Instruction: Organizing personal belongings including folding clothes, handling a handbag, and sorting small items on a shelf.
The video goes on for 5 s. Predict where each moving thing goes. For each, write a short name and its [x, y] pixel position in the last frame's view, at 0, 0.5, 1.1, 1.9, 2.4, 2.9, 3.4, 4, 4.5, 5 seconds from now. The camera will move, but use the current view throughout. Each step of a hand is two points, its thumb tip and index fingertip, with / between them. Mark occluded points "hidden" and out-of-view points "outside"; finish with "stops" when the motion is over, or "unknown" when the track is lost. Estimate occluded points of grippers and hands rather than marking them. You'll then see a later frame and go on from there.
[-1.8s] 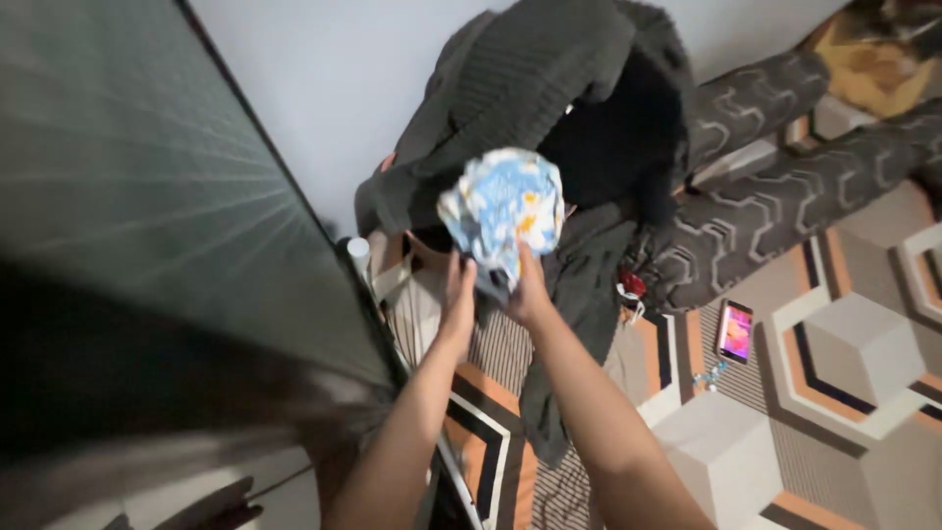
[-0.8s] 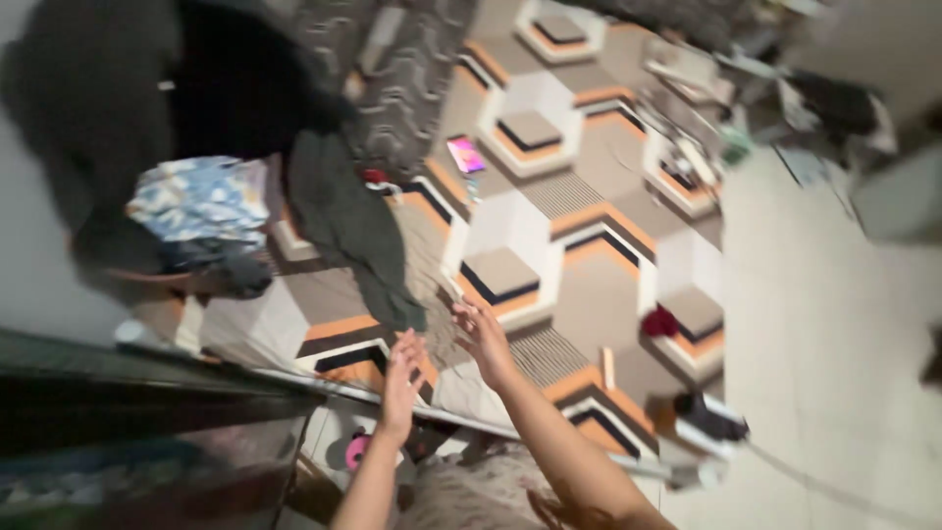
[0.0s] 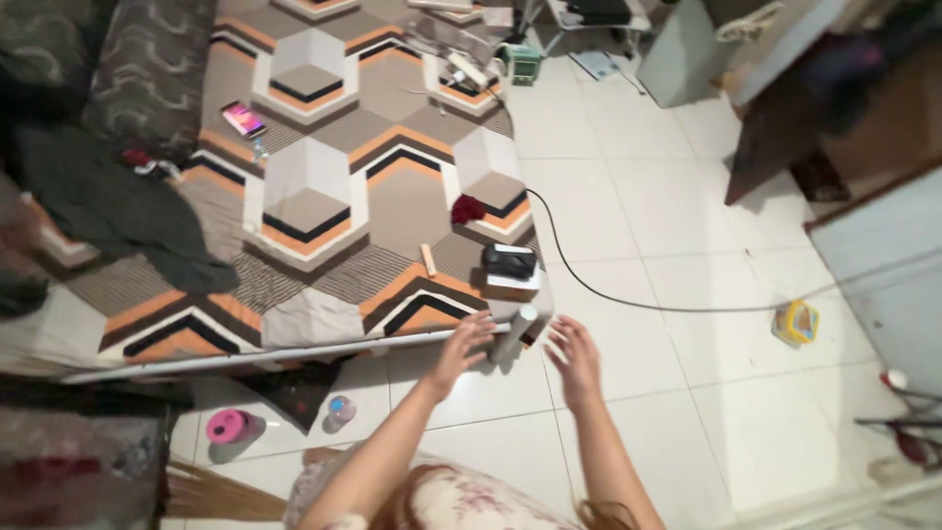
left hand: [470, 325]/[486, 313] [617, 313]/[624, 309] [691, 151]/[690, 153] [682, 50]/[677, 54] outside outside outside outside outside outside
right hand: [567, 328]/[560, 320] [690, 347]/[678, 339] [732, 181]/[719, 180] [729, 45]/[717, 48] outside outside outside outside outside outside

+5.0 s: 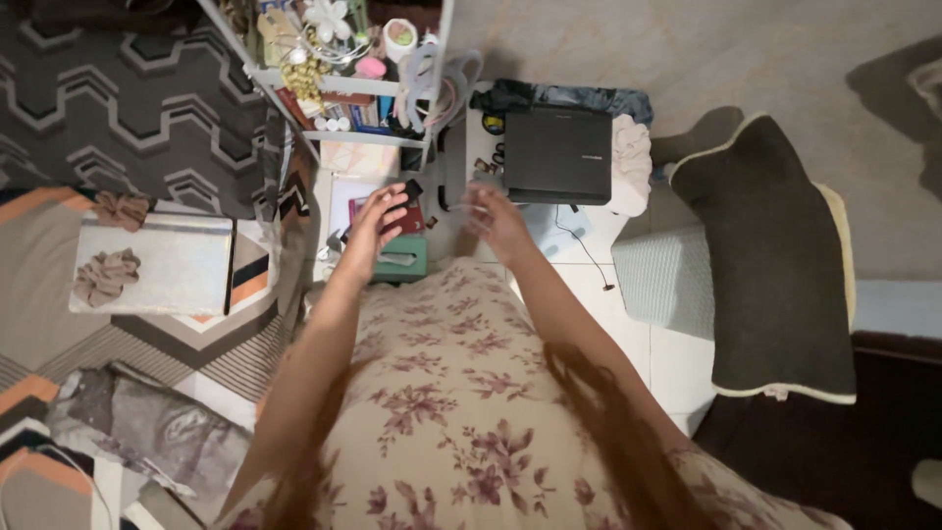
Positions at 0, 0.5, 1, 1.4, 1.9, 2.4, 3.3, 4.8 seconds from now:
cream handbag: [330, 322] [330, 322] [330, 322] [330, 322] [330, 322] [330, 322] [333, 310] [380, 310]
left hand: [386, 198]/[399, 188] [340, 220]/[347, 206] [380, 270]/[380, 254] [399, 278]/[398, 266] [408, 276]/[413, 265] [400, 308]/[402, 294] [325, 334]/[303, 343] [402, 345]/[390, 347]
right hand: [485, 194]/[475, 187] [484, 157]/[473, 160] [486, 148]/[475, 151] [453, 181]/[444, 184] [447, 201]/[437, 205] [424, 209]/[417, 212] [349, 288]/[346, 279] [423, 145]/[434, 136]

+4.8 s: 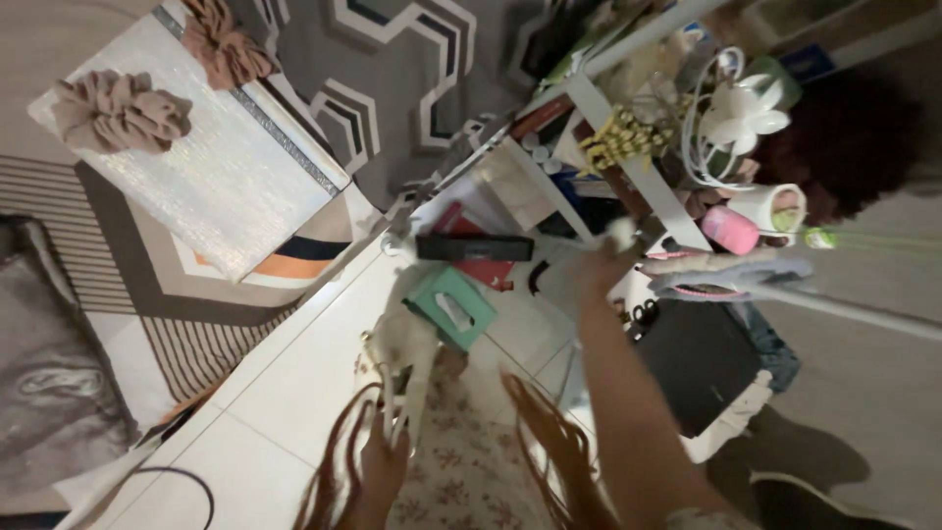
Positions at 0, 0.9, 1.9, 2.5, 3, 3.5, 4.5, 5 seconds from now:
cream handbag: [400, 350] [371, 350] [315, 345] [384, 352] [402, 341] [370, 373] [220, 135] [226, 123]
small white container: [621, 234] [443, 299] [366, 285] [638, 238] hidden hidden hidden hidden
left hand: [399, 439]/[381, 420] [380, 412]/[371, 396] [306, 381]/[326, 365] [395, 432]/[385, 403] [416, 415]/[402, 391] [375, 434]/[365, 410] [171, 151]/[178, 129] [215, 91]/[239, 84]
right hand: [611, 236]/[627, 235] [450, 299]/[447, 293] [373, 300]/[369, 292] [620, 243]/[650, 225] [612, 204]/[633, 196] [491, 289]/[492, 286] [272, 130]/[269, 110] [311, 129]/[273, 73]

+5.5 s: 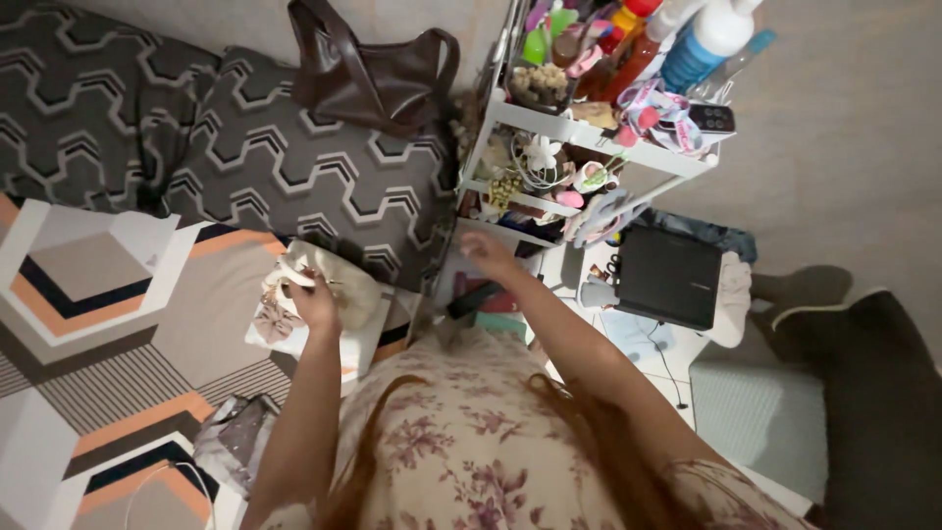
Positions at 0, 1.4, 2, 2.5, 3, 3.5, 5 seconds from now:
white flower hair clip: [540, 152] [552, 135] [406, 222] [345, 151] stops
left hand: [319, 270]/[311, 266] [458, 274]/[452, 269] [410, 242]/[383, 236] [375, 281]/[371, 272] [400, 216]/[400, 206] [440, 243]/[439, 235] [424, 215]/[428, 211]
right hand: [461, 251]/[458, 239] [539, 149]/[557, 139] [419, 208]/[414, 205] [366, 171]/[366, 160] [508, 180]/[512, 167] [522, 170]/[527, 155] [557, 182]/[548, 180]

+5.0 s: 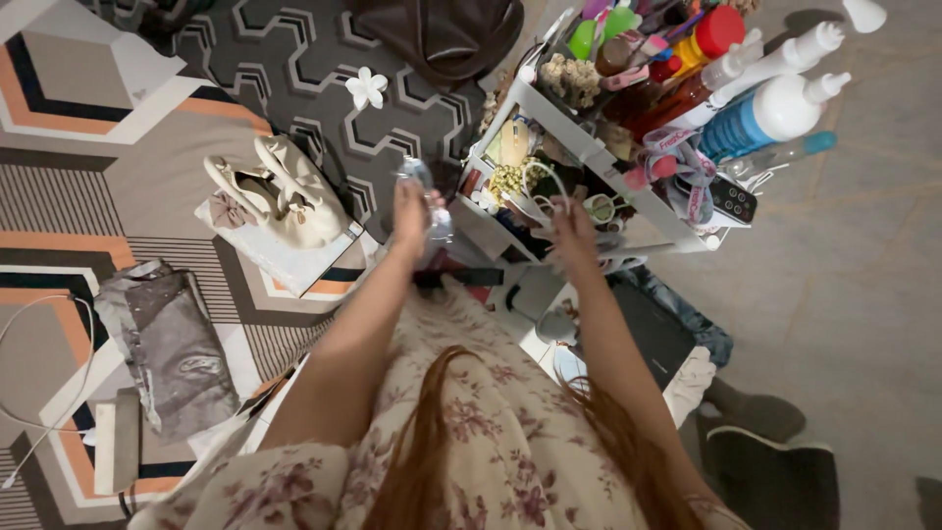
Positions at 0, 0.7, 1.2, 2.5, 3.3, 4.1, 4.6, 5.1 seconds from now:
white charging cable: [542, 199] [500, 183] [418, 167] [447, 164] [484, 168] [511, 146] [444, 136] [472, 196]
eyeglasses: [427, 199] [447, 182] [278, 228] [258, 251] stops
left hand: [418, 180]/[425, 178] [471, 187]/[462, 164] [296, 223]/[265, 211] [375, 172]/[377, 165] [475, 192]/[476, 163] [435, 135]/[434, 164] [425, 116]/[452, 127] [446, 154]/[459, 179]
right hand: [557, 208]/[551, 203] [528, 179]/[517, 187] [442, 163]/[440, 175] [542, 175]/[532, 191] [507, 163]/[498, 162] [576, 150]/[566, 169] [498, 210]/[506, 220] [490, 193]/[483, 202]

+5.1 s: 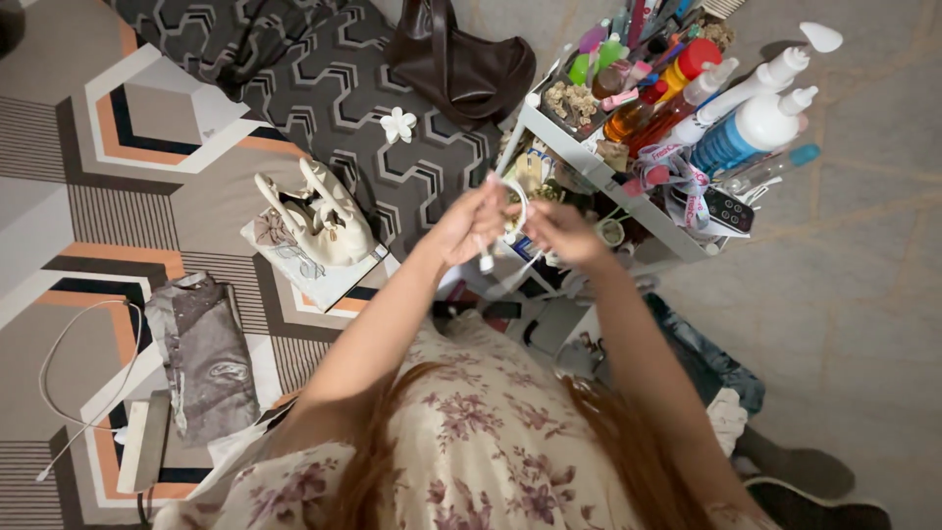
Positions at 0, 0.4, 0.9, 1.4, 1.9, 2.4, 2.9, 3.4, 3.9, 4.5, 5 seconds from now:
white charging cable: [508, 211] [516, 230] [501, 211] [501, 211] [497, 216] [508, 204] [523, 155] [565, 114] [572, 121] [553, 125] [525, 114]
left hand: [485, 175]/[496, 198] [519, 225]/[524, 242] [507, 203]/[519, 210] [515, 203]/[524, 192] [485, 181]/[479, 217] [506, 181]/[508, 205] [507, 115]/[518, 136] [561, 93]/[565, 91] [575, 110]/[576, 109] [553, 114]/[543, 96] [443, 232]/[441, 231]
right hand: [524, 213]/[517, 223] [523, 240]/[520, 239] [514, 239]/[509, 236] [519, 238]/[517, 236] [525, 211]/[517, 207] [529, 206]/[515, 216] [525, 170]/[518, 165] [530, 189]/[533, 182] [550, 229]/[545, 224] [556, 252]/[548, 251] [520, 238]/[521, 232]

